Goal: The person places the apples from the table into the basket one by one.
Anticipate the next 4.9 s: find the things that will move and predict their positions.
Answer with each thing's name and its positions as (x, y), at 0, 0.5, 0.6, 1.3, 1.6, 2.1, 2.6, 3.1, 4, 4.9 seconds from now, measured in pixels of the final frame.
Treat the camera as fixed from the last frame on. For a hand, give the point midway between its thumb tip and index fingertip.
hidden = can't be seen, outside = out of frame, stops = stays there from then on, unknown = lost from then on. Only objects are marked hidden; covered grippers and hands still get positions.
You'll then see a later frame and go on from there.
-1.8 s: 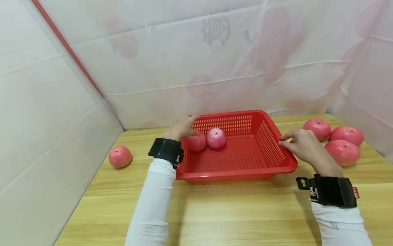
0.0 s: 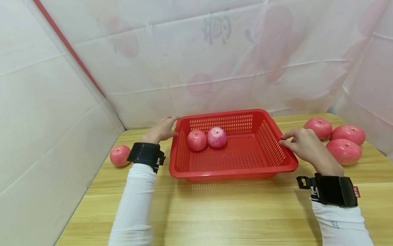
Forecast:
left hand: (181, 127) (175, 128) (173, 129) (162, 135) (160, 137) (150, 140) (145, 141) (137, 146) (128, 152) (128, 153)

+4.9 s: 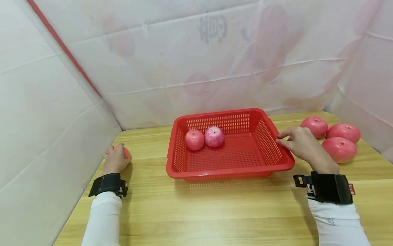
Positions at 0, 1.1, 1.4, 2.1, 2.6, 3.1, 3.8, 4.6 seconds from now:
pink-red apple: (123, 154) (129, 140) (135, 136) (145, 129) (150, 124) (163, 115) (175, 112) (185, 113)
left hand: (125, 153) (135, 139) (140, 136) (148, 127) (154, 123) (168, 113) (181, 110) (190, 111)

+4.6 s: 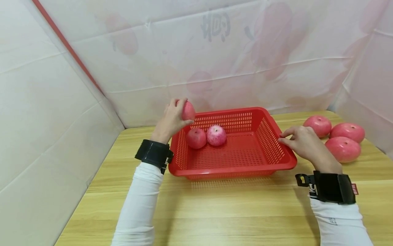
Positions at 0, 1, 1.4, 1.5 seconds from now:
pink-red apple: (187, 111) (201, 112) (208, 113) (210, 114)
left hand: (192, 109) (209, 111) (215, 112) (217, 113)

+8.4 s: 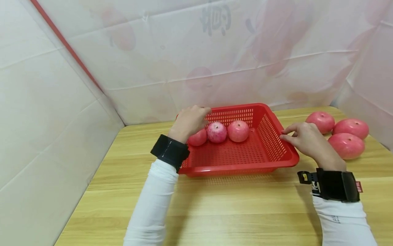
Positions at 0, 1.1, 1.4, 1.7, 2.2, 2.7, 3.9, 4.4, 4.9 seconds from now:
left hand: (211, 117) (183, 127) (179, 134) stops
right hand: (287, 136) (287, 137) (287, 136) (287, 137) (287, 137) (287, 137) (335, 123) (343, 128) (348, 131)

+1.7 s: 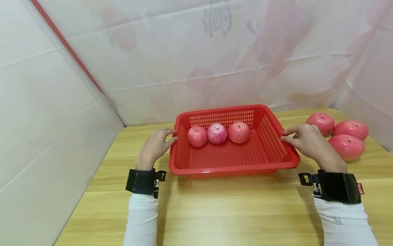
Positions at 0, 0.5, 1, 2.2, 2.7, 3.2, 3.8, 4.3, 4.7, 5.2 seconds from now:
pink-red apple: (346, 148) (346, 148) (346, 148) (346, 148) (346, 148) (346, 148) (333, 147) stops
right hand: (287, 138) (287, 139) (287, 138) (335, 124) (343, 130) (348, 132) (346, 139) (346, 138) (345, 142) (342, 144)

